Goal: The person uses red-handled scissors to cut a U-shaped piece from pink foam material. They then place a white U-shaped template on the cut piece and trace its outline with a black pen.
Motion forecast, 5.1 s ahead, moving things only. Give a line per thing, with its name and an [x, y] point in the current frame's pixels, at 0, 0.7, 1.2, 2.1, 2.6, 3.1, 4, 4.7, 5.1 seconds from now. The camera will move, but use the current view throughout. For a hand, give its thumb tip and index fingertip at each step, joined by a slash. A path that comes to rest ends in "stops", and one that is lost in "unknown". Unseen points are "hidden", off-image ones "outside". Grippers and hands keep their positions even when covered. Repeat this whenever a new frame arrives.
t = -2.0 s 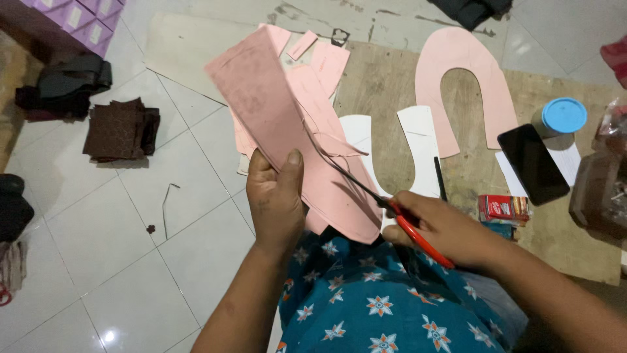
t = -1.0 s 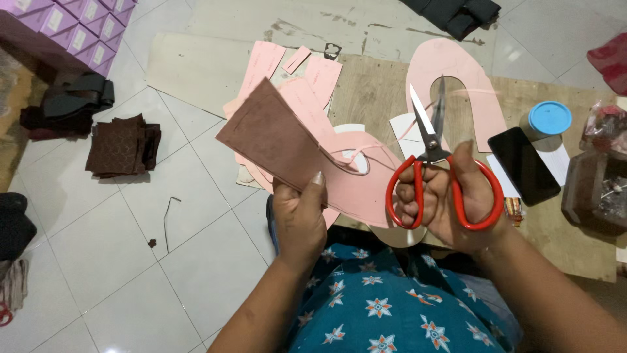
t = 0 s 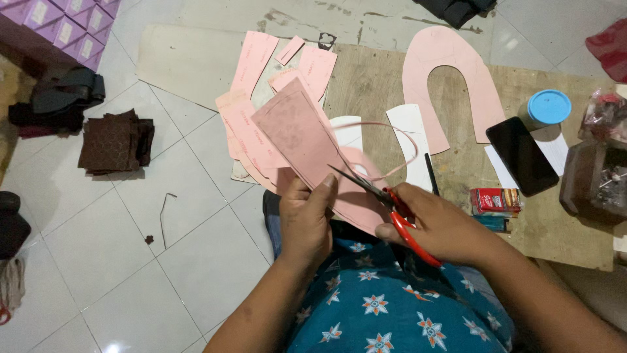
pink U-shaped sheet with printed lettering: [323, 162] [332, 168] [330, 165] [327, 166] [326, 167] [326, 167] [336, 176] stops
thin pink offcut strip: [397, 132] [406, 139] [404, 153] [402, 158] [398, 169] [400, 175] [419, 193] [432, 192] [430, 189]
left hand: [329, 181]/[333, 173] [343, 186]/[348, 176] [340, 186]/[344, 172] [338, 185]/[344, 170] [338, 185]/[342, 169] [337, 186]/[341, 171] [337, 182]/[338, 163] stops
right hand: [377, 231]/[396, 208] [381, 227]/[389, 216] [383, 226]/[406, 227] [380, 226]/[386, 231] [377, 226]/[384, 234] [375, 227]/[382, 229] [388, 236]/[383, 230] [384, 234]/[387, 237] [382, 233]/[387, 238]

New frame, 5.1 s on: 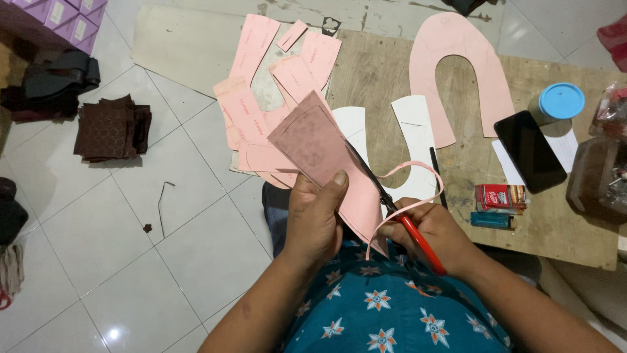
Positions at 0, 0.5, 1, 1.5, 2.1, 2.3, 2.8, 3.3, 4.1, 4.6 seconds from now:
red-handled scissors: [393, 208] [394, 208] [395, 209] [393, 205] [389, 203] [389, 203] [385, 199] [385, 198] [384, 193] [384, 193]
pink U-shaped sheet with printed lettering: [340, 172] [341, 174] [352, 189] [351, 189] [348, 187] [348, 187] [344, 187] [349, 194] stops
thin pink offcut strip: [438, 186] [432, 181] [433, 185] [432, 181] [428, 178] [425, 176] [420, 174] [424, 165] [419, 150] [418, 148]
left hand: [342, 175]/[341, 152] [335, 170]/[339, 151] [345, 181]/[342, 157] [342, 180]/[337, 153] [338, 178]/[335, 152] [338, 179]/[333, 150] [322, 165]/[321, 150] [329, 175]/[329, 160] stops
right hand: [384, 230]/[390, 234] [385, 236]/[386, 227] [389, 237]/[391, 225] [386, 230]/[386, 222] [382, 224]/[385, 220] [383, 224]/[386, 221] [380, 222]/[379, 207] [382, 222]/[368, 191] [374, 212]/[367, 198] [379, 213]/[372, 204]

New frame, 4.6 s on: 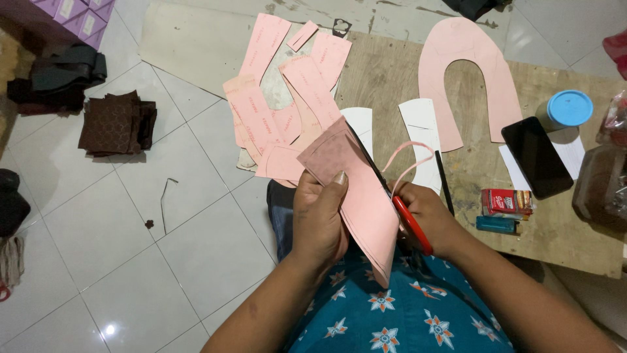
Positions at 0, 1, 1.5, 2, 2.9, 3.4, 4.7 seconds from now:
red-handled scissors: [391, 194] [392, 196] [387, 184] [399, 163] [432, 142] [446, 131] [473, 133]
pink U-shaped sheet with printed lettering: [361, 196] [364, 197] [367, 201] [361, 192] [362, 200] [362, 165] [369, 190]
thin pink offcut strip: [429, 150] [433, 155] [430, 155] [415, 150] [509, 109] stops
left hand: [342, 176]/[342, 161] [343, 178]/[343, 160] [349, 181]/[349, 162] [342, 168]/[344, 151] [327, 168]/[322, 148] [339, 176]/[332, 154] [328, 181]/[332, 175]
right hand: [386, 214]/[379, 205] [390, 214]/[381, 200] [378, 203]/[380, 192] [384, 178]/[397, 165] [405, 161]/[423, 144] [415, 146]/[428, 146] [441, 147]/[443, 137]

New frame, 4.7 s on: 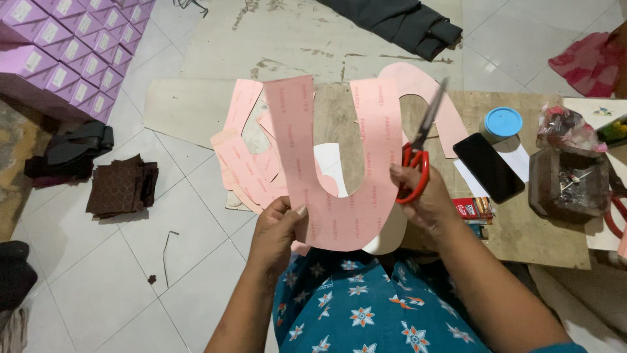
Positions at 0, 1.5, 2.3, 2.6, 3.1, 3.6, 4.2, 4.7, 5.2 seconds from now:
red-handled scissors: [417, 152] [396, 151] [425, 135] [420, 135] [385, 145] [378, 146] [382, 153] [394, 157] [410, 158]
pink U-shaped sheet with printed lettering: [339, 211] [315, 133] [349, 144] [350, 153] [338, 156] [309, 159] [325, 198] [331, 200] [344, 224]
left hand: [301, 207]/[306, 202] [265, 150]/[276, 158] [306, 178]/[320, 161] [308, 184]/[324, 173] [297, 180]/[305, 174] [315, 186]/[315, 170] [270, 167]/[287, 166] [304, 183]/[305, 168] [305, 192]/[312, 184]
right hand: [394, 166]/[396, 158] [378, 183]/[384, 161] [399, 161]/[399, 128] [396, 160]/[396, 137] [385, 170]/[389, 153] [356, 165]/[365, 159] [362, 183]/[369, 163] [370, 178]/[375, 166] [389, 185]/[384, 169]

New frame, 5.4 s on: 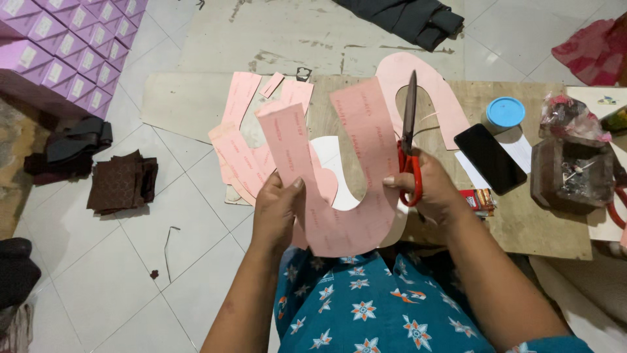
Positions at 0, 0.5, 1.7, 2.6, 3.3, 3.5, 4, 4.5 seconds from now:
red-handled scissors: [408, 147] [377, 160] [384, 128] [425, 110] [446, 118] [441, 126] [441, 125] [400, 155]
pink U-shaped sheet with printed lettering: [345, 221] [393, 205] [328, 140] [338, 108] [340, 186] [337, 191] [343, 186] [263, 120]
left hand: [299, 179]/[302, 164] [299, 161]/[206, 101] [286, 165]/[294, 157] [288, 156]/[286, 140] [284, 172]/[289, 178] [285, 174]/[287, 182] [292, 173]/[295, 174] [267, 159]/[270, 159]
right hand: [393, 181]/[391, 158] [401, 175]/[385, 153] [369, 161]/[377, 142] [390, 139]/[406, 125] [429, 137]/[425, 132] [412, 159]/[410, 141] [414, 153]/[414, 137] [386, 190]/[387, 164]

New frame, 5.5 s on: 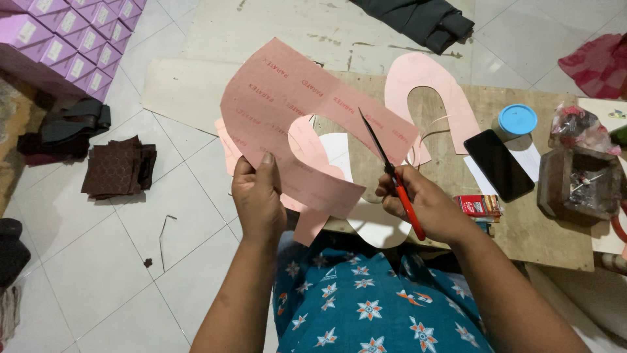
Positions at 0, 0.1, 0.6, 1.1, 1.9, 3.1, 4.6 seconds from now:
red-handled scissors: [392, 175] [392, 177] [383, 194] [360, 197] [325, 177] [279, 194] [337, 204]
pink U-shaped sheet with printed lettering: [282, 113] [280, 113] [280, 119] [295, 123] [299, 130] [209, 163] [267, 155]
left hand: [266, 156]/[269, 155] [264, 154]/[268, 152] [277, 166]/[267, 145] [291, 172]/[284, 149] [302, 184]/[289, 162] [224, 210]/[215, 198] [272, 207]/[272, 193]
right hand: [384, 205]/[384, 184] [385, 207]/[383, 186] [385, 205]/[382, 219] [361, 218]/[353, 211] [348, 215]/[337, 205] [288, 211]/[294, 200] [340, 237]/[334, 214]

